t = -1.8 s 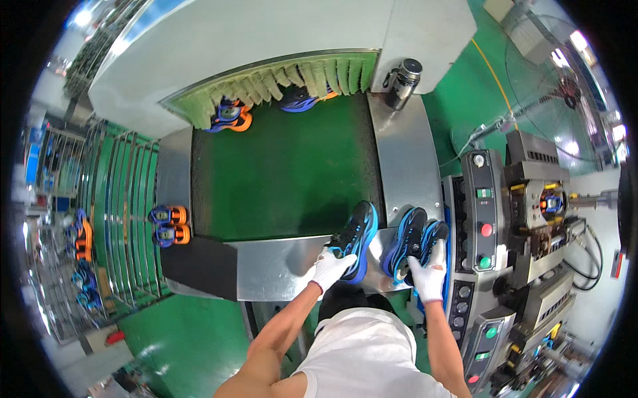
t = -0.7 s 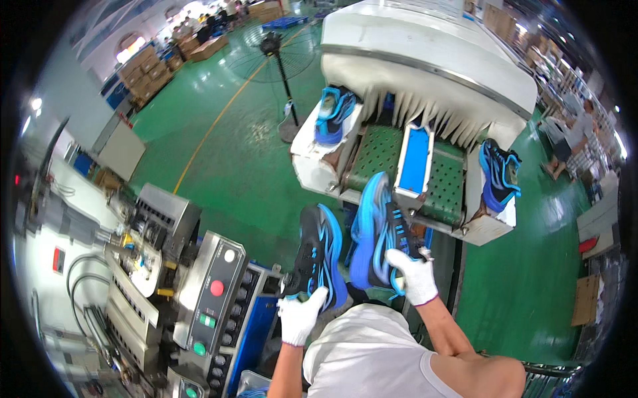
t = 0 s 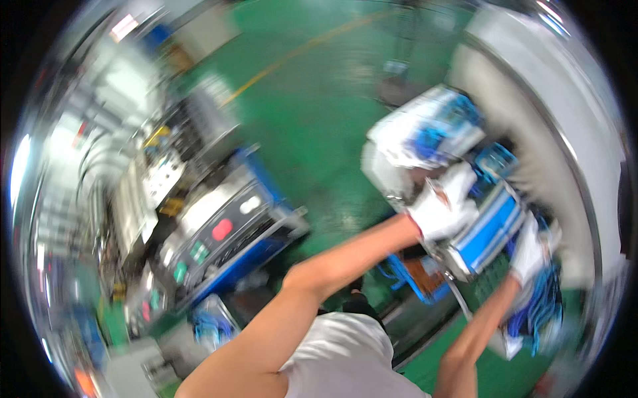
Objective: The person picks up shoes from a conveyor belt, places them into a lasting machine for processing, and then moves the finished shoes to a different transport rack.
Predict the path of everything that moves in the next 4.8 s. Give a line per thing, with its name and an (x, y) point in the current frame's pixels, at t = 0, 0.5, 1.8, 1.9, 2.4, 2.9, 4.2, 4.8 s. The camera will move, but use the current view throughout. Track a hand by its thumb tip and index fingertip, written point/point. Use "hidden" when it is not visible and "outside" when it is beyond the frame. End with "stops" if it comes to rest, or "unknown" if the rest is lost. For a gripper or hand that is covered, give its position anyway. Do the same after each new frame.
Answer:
black and cyan sneaker: (488, 167) hidden hidden hidden (337, 195) hidden hidden hidden
black and cyan sneaker: (528, 231) hidden hidden hidden (545, 213) (545, 213) hidden hidden
black and cyan sneaker: hidden hidden hidden (178, 151) (178, 151) (203, 148) (221, 330) (219, 332)
black, purple and orange sneaker: outside outside (228, 380) (215, 368) (202, 273) (279, 221) (186, 151) (183, 129)
left hand: (471, 210)/(468, 175) (230, 373)/(227, 375) (215, 393)/(219, 387) (194, 375)/(201, 369) (172, 226)/(162, 213) (205, 143)/(191, 148) (233, 322)/(228, 334) (215, 394)/outside
right hand: (535, 217)/(555, 221) (295, 267)/(295, 247) (206, 375)/(196, 362) (191, 372)/(184, 352) (199, 263)/(198, 247) (300, 246)/(305, 227) (182, 173)/(175, 150) (264, 243)/(245, 221)

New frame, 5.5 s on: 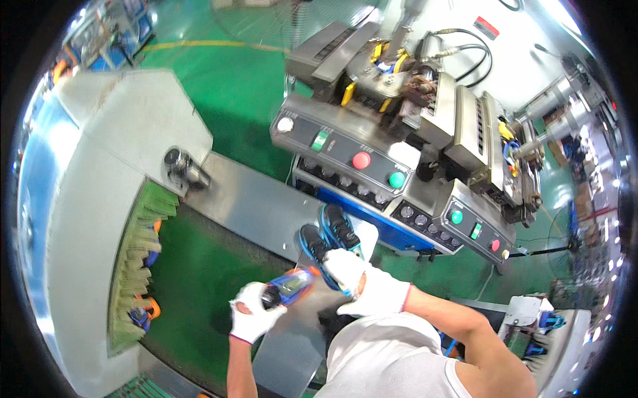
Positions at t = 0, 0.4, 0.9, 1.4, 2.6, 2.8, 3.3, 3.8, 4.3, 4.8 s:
black and cyan sneaker: (341, 230) (341, 230) (341, 230) (341, 230) (341, 230) (341, 230) (341, 230) (336, 222) (343, 237) (341, 258)
black and cyan sneaker: (317, 251) (317, 251) (317, 251) (317, 251) (317, 251) (317, 251) (317, 252) (311, 233) stops
black, purple and orange sneaker: (289, 288) (398, 238) (465, 183) (461, 167) (377, 85) (373, 81) (380, 72) stops
black, purple and orange sneaker: (389, 66) (389, 66) (389, 66) (385, 77) (275, 269) (281, 289) stops
left hand: (284, 307)/(269, 290) (384, 203)/(395, 170) (372, 88)/(369, 75) (373, 88)/(374, 70) (274, 283)/(256, 282) (290, 294)/(272, 298) (356, 259)/(327, 256) (338, 244)/(316, 244) (346, 260)/(336, 253) (345, 273)/(329, 260)
right hand: (342, 311)/(330, 264) (401, 257)/(390, 241) (481, 221)/(463, 192) (474, 204)/(465, 179) (371, 78)/(374, 76) (363, 82)/(366, 86) (376, 100)/(385, 77) (356, 213)/(355, 196) (349, 246)/(342, 242) (352, 265)/(347, 264)

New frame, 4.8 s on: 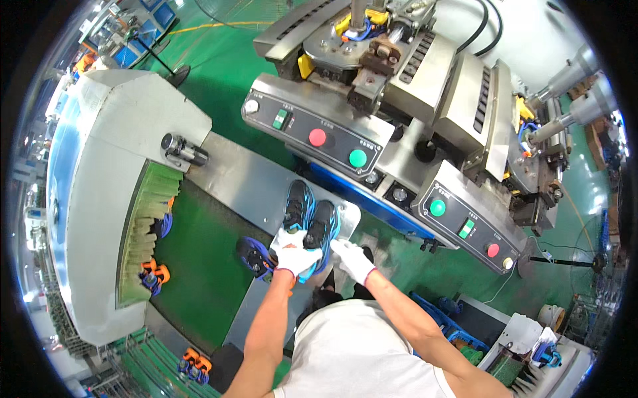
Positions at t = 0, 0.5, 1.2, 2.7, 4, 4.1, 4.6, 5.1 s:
black and cyan sneaker: (319, 237) (329, 222) (223, 308) (240, 345) stops
black and cyan sneaker: (297, 212) (302, 202) (200, 305) (226, 358) stops
black, purple and orange sneaker: (526, 137) (526, 137) hidden hidden (497, 144) (499, 147) (450, 201) (299, 236)
black, purple and orange sneaker: (257, 259) (257, 259) (260, 263) (274, 262) stops
black, purple and orange sneaker: (153, 279) (153, 279) (153, 279) (170, 276) (502, 279) (503, 276) (529, 151) (508, 152)
left hand: (320, 252)/(308, 237) (331, 233)/(310, 223) (237, 324)/(218, 321) (166, 281)/(164, 283) (499, 144)/(491, 131) (501, 143)/(495, 134) (425, 216)/(423, 189) (308, 245)/(283, 244)
right hand: (330, 245)/(333, 244) (353, 233)/(351, 232) (247, 246)/(249, 249) (388, 282)/(392, 280) (476, 311)/(489, 299) (476, 307)/(488, 297) (524, 160)/(521, 159) (500, 143)/(503, 146)

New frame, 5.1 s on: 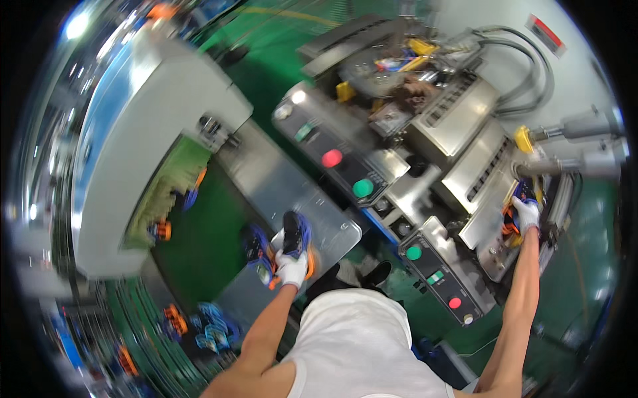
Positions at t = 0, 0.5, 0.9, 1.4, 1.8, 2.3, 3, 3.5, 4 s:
black, purple and orange sneaker: (297, 245) (296, 249) (290, 235) (373, 352) outside outside outside outside hidden
black, purple and orange sneaker: (259, 254) (263, 254) (264, 249) (349, 309) outside outside stops
left hand: (304, 255)/(282, 248) (283, 272)/(260, 262) (263, 260)/(251, 245) (323, 318)/(341, 297) outside outside outside outside (406, 387)/(422, 381)
right hand: (515, 199)/(517, 203) (394, 260)/(410, 230) (294, 251)/(309, 241) (357, 357)/(359, 355) outside outside outside outside outside

